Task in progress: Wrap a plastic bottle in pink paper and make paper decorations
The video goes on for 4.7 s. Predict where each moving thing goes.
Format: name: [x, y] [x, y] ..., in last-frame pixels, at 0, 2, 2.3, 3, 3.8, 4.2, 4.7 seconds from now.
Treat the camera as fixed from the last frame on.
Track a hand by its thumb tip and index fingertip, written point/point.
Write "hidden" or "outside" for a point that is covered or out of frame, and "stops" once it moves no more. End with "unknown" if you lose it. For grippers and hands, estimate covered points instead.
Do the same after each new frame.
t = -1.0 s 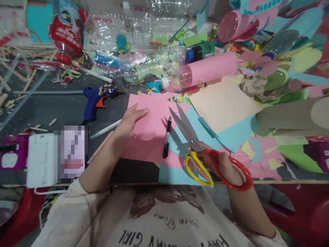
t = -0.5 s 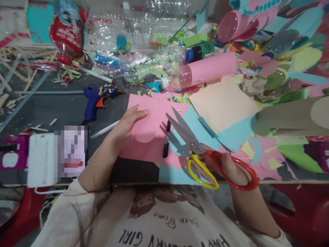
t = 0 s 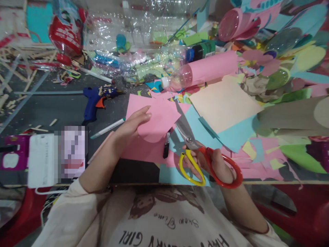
red and yellow handled scissors: [194, 145] [203, 149] [200, 148] [198, 148] [198, 150] [196, 150] [195, 149]
rounded pink paper cutout: [159, 119] [159, 131] [159, 131] [159, 131] [161, 131] [165, 132] [164, 132]
left hand: [154, 114]/[155, 110] [163, 128]/[164, 111] [164, 129]/[164, 112] [164, 129]/[165, 112] [164, 131]/[167, 113] [165, 136]/[172, 118] [165, 135]/[172, 118]
right hand: [215, 148]/[185, 155] [219, 160]/[201, 151] [213, 159]/[197, 152] [211, 162]/[203, 162] [212, 170]/[195, 159] [211, 165]/[193, 158] [205, 168]/[191, 159]

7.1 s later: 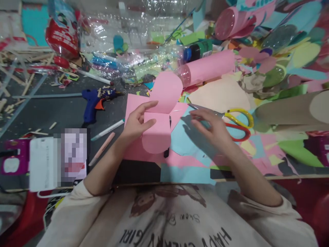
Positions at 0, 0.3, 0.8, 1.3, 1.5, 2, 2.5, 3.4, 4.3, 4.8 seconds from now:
rounded pink paper cutout: [161, 113] [161, 115] [157, 116] [156, 120] [157, 117] stops
black pen: [169, 141] [169, 141] [177, 135] [162, 125] [161, 125] [162, 124] [162, 124] [162, 124] [146, 117] [143, 116]
light blue paper sheet: [189, 137] [189, 137] [189, 137] [189, 137] [189, 137] [189, 137] [189, 137] [189, 137] [191, 132] [195, 132]
left hand: [156, 121]/[157, 103] [156, 119]/[158, 107] [153, 115]/[155, 113] [154, 117]/[159, 114] [152, 122]/[158, 111] [161, 130]/[159, 105] [143, 138]/[146, 128] [153, 149]/[156, 135] [155, 136]/[161, 123] [159, 144]/[168, 133]
right hand: [191, 120]/[186, 116] [173, 119]/[171, 113] [171, 127]/[166, 126] [169, 128]/[160, 122] [168, 130]/[159, 125] [167, 130]/[159, 120] [166, 130]/[161, 118] [165, 139]/[157, 126] [182, 161]/[184, 133] [191, 154]/[187, 154]

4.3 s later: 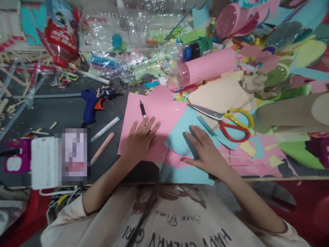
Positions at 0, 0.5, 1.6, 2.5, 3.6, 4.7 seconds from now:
light blue paper sheet: [189, 133] [192, 134] [164, 131] [202, 121] [213, 105] [213, 105]
large pink paper sheet: [159, 137] [159, 137] [159, 137] [159, 137] [172, 132] [169, 120]
left hand: [154, 136]/[160, 123] [157, 145]/[166, 134] [143, 140]/[144, 132] [144, 142]/[145, 130] unknown
right hand: [181, 161]/[183, 134] [189, 154]/[186, 155] [193, 133]/[192, 117] [233, 119]/[233, 114] [190, 153]/[183, 150] [184, 142]/[173, 133]

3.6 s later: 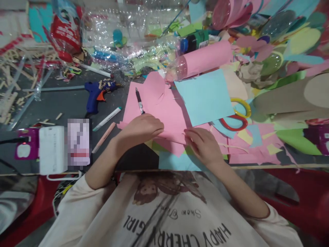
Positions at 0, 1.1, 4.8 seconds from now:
large pink paper sheet: [171, 122] [168, 110] [137, 110]
lime green paper sheet: hidden [196, 146] [92, 162]
right hand: [187, 141]/[181, 138] [181, 129]/[171, 122] [132, 135]/[130, 136]

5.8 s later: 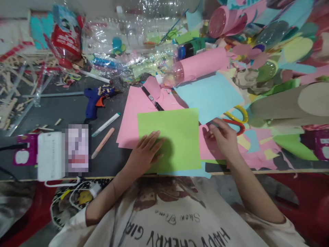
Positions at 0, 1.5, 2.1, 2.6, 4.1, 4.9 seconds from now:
rounded pink paper cutout: [153, 91] [153, 91] [153, 91] [153, 91] [159, 101] [161, 105]
lime green paper sheet: [169, 141] hidden [180, 152] [182, 151] [180, 153] [180, 153]
left hand: [161, 153]/[164, 140] [143, 145]/[150, 134] [171, 161]/[178, 152] [171, 160]/[179, 150] [171, 161]/[175, 146] [168, 142]/[168, 129]

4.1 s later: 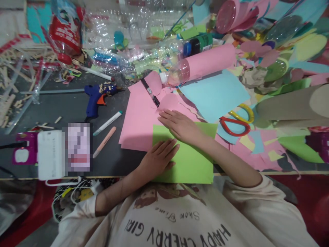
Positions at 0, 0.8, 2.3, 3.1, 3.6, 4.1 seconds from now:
rounded pink paper cutout: [162, 99] [165, 104] [159, 106] stops
black pen: [150, 92] [150, 92] [179, 126] [196, 121] [206, 120] [208, 118]
left hand: [174, 161]/[178, 146] [171, 141]/[171, 128] [171, 142]/[172, 128] [170, 142]/[175, 128] stops
right hand: [169, 126]/[157, 120] [169, 119]/[159, 117] [174, 127]/[166, 126] [185, 119]/[181, 125] [183, 114]/[187, 119] [185, 114]/[191, 123]

